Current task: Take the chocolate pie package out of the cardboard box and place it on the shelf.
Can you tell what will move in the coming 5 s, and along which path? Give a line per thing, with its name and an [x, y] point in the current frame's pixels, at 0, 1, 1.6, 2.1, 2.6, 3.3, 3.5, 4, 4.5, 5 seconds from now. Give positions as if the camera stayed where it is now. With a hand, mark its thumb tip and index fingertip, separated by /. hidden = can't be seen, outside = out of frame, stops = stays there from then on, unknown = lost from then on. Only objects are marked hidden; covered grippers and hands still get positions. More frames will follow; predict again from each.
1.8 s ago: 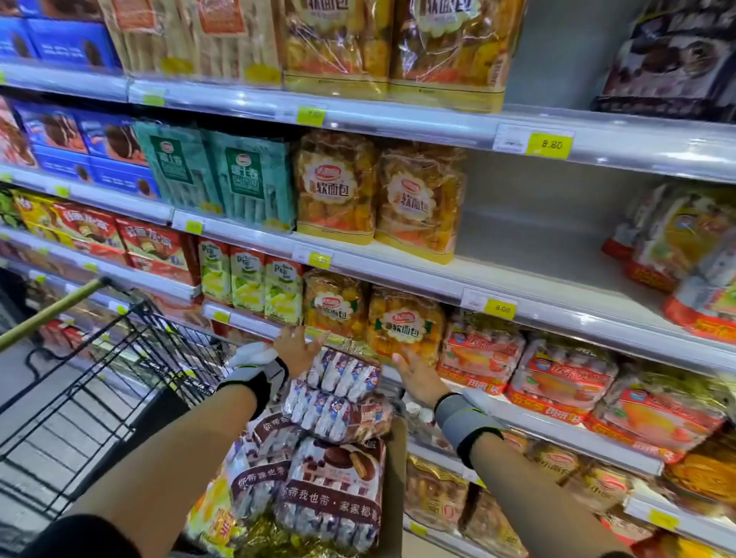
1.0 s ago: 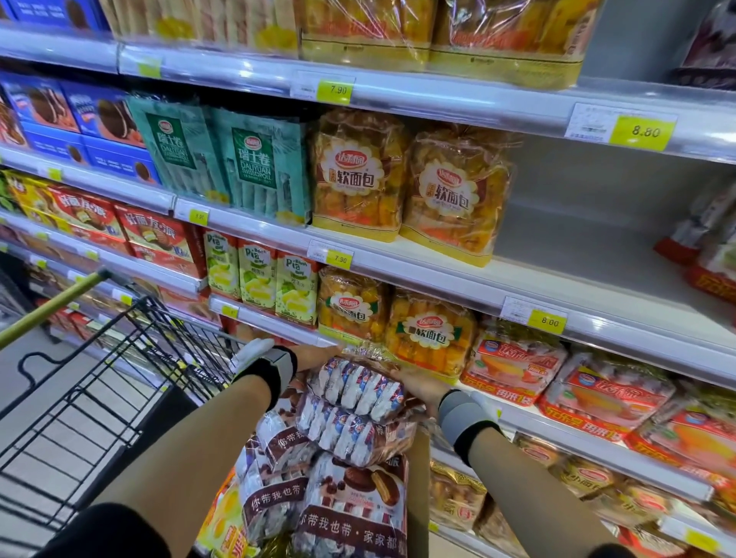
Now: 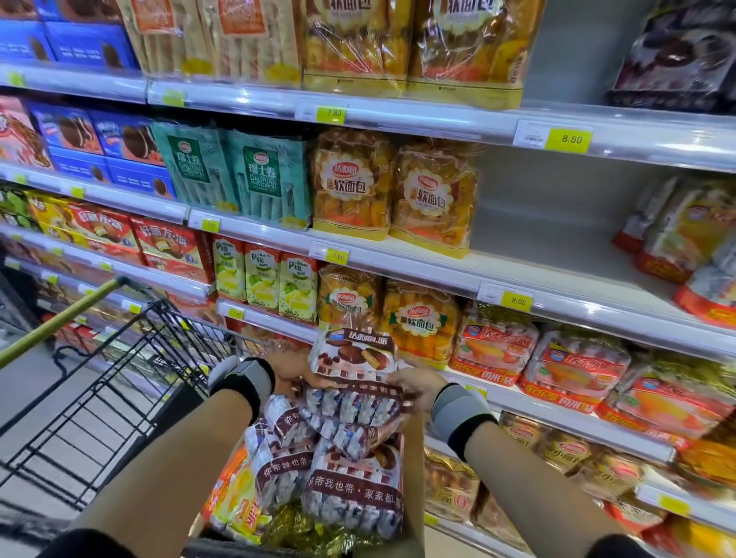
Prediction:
brown and white chocolate pie bag: [353, 374] [381, 351] [449, 295] [582, 209] outside outside outside [692, 11] [656, 31] [627, 38]
left hand: [324, 393]/[327, 383] [342, 390]/[337, 335] [406, 337]/[395, 276] [525, 268]/[507, 195] [691, 194]/[641, 112] [672, 78]/[660, 47] [679, 46]/[668, 27] [630, 61]/[612, 20] [594, 86]/[574, 33] [562, 76]/[554, 37]
right hand: [376, 383]/[394, 365] [407, 363]/[425, 337] [486, 315]/[501, 284] [636, 233]/[645, 198] outside outside outside outside [704, 41]/[725, 7] [666, 48]/[692, 11]

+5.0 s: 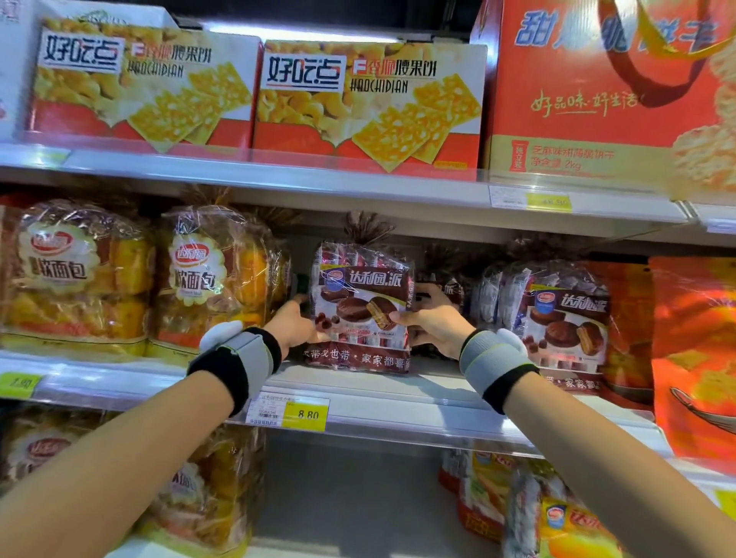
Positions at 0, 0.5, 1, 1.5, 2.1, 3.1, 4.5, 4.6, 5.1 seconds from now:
brown and white chocolate pie bag: [361, 308] [353, 308] [354, 307] [350, 322] stops
left hand: [316, 335]/[310, 301] [320, 329]/[308, 311] [304, 331]/[303, 295] [342, 340]/[332, 297] [322, 448]/[306, 393] outside outside outside outside
right hand: [389, 319]/[404, 292] [377, 314]/[396, 291] [386, 312]/[401, 314] [400, 347]/[418, 316] [413, 449]/[427, 395] outside outside outside outside

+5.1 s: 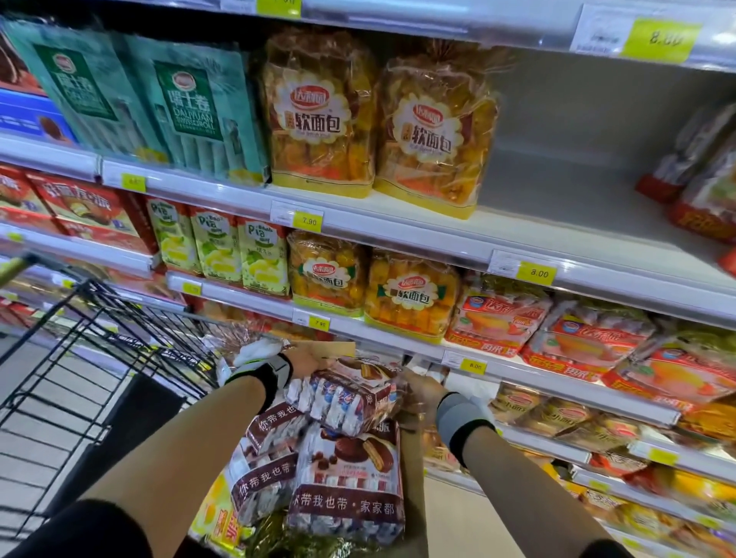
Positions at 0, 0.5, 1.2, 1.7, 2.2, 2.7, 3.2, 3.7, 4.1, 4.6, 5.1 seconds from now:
brown and white chocolate pie bag: [351, 395] [348, 397] [349, 401] [353, 408] [359, 407] [370, 389] [411, 331] [492, 272] [608, 227] outside outside
left hand: [326, 363]/[323, 360] [333, 366]/[325, 373] [322, 389]/[312, 366] [329, 411]/[313, 407] [335, 424]/[315, 382] [347, 417]/[325, 337] [378, 357]/[350, 280] [464, 298]/[421, 212] [574, 255]/[572, 175] outside outside
right hand: [392, 380]/[395, 388] [383, 371]/[395, 384] [388, 390]/[392, 396] [398, 388]/[406, 383] [406, 386]/[410, 373] [422, 364]/[428, 340] [478, 306]/[491, 275] [600, 231]/[620, 193] outside outside outside

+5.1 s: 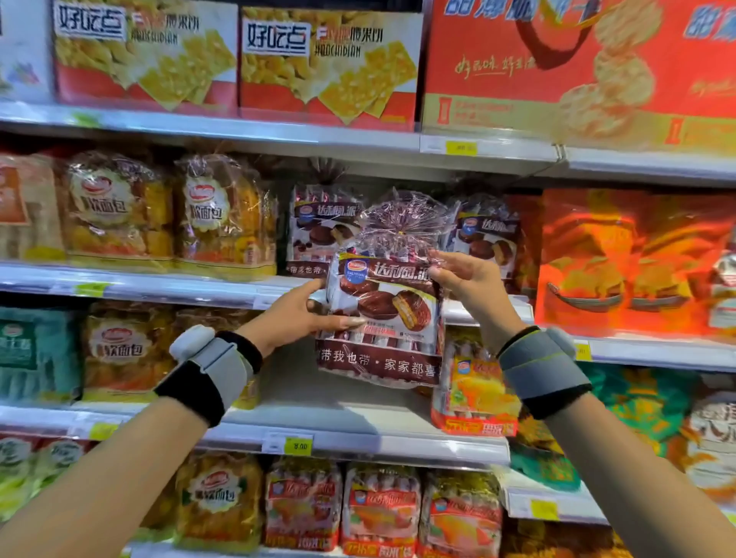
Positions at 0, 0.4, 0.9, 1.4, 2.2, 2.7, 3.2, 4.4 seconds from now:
brown and white chocolate pie bag: [383, 314] [392, 281] [396, 249] [401, 233] [398, 240] [397, 241] [399, 241] [394, 239]
left hand: [357, 321]/[350, 288] [365, 287]/[356, 263] [367, 250]/[359, 246] [376, 236]/[369, 229] [382, 244]/[363, 228] [346, 210]/[361, 184] [347, 209]/[342, 196] [341, 201]/[337, 193]
right hand: [429, 267]/[430, 253] [432, 238]/[436, 228] [429, 207]/[432, 207] [435, 192]/[440, 188] [430, 208]/[434, 197] [405, 230]/[434, 194] [409, 229]/[432, 195] [405, 229]/[424, 198]

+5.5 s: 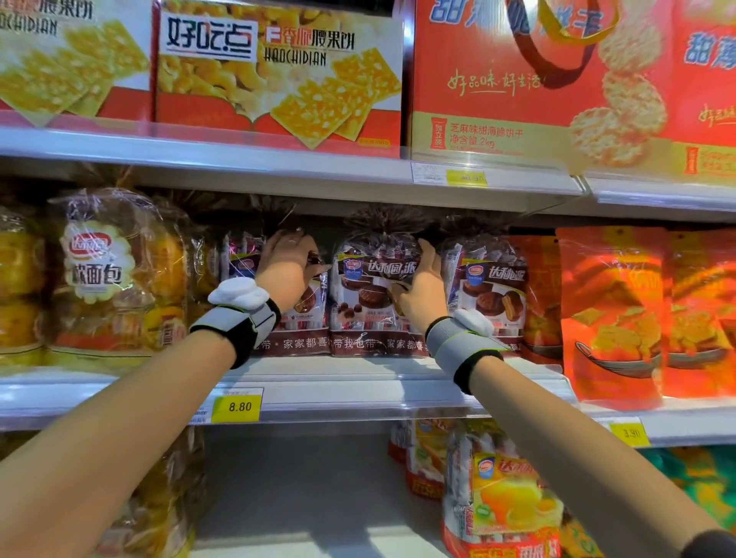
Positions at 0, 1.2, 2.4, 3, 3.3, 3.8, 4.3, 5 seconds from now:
brown and white chocolate pie bag: [277, 295] [261, 302] stops
left hand: [320, 258]/[310, 250] [307, 361]/[297, 317] outside outside outside outside outside outside
right hand: [390, 282]/[421, 241] [417, 363]/[427, 322] outside outside outside outside outside outside

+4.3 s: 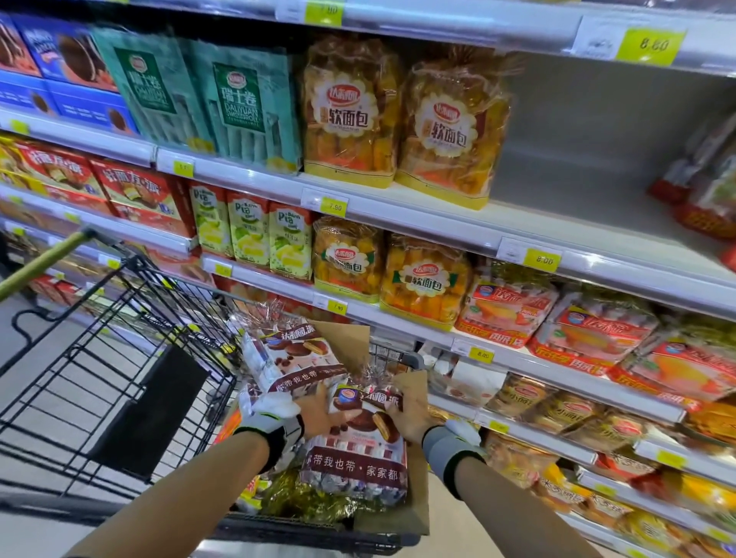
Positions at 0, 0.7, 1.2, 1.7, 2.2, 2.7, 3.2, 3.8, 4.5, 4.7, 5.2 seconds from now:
brown and white chocolate pie bag: [358, 443] [357, 443] [369, 428] [388, 387] [428, 338] [503, 278] [662, 163] outside outside outside outside
left hand: [354, 412]/[322, 382] [352, 422]/[324, 396] [360, 419]/[329, 393] [374, 382]/[349, 351] [410, 335]/[383, 288] [477, 272]/[441, 217] [603, 169]/[553, 81] outside outside outside outside
right hand: [386, 400]/[399, 382] [388, 409]/[402, 395] [400, 395]/[415, 378] [423, 361]/[435, 341] [472, 311]/[487, 287] [564, 248]/[588, 218] outside outside outside outside outside

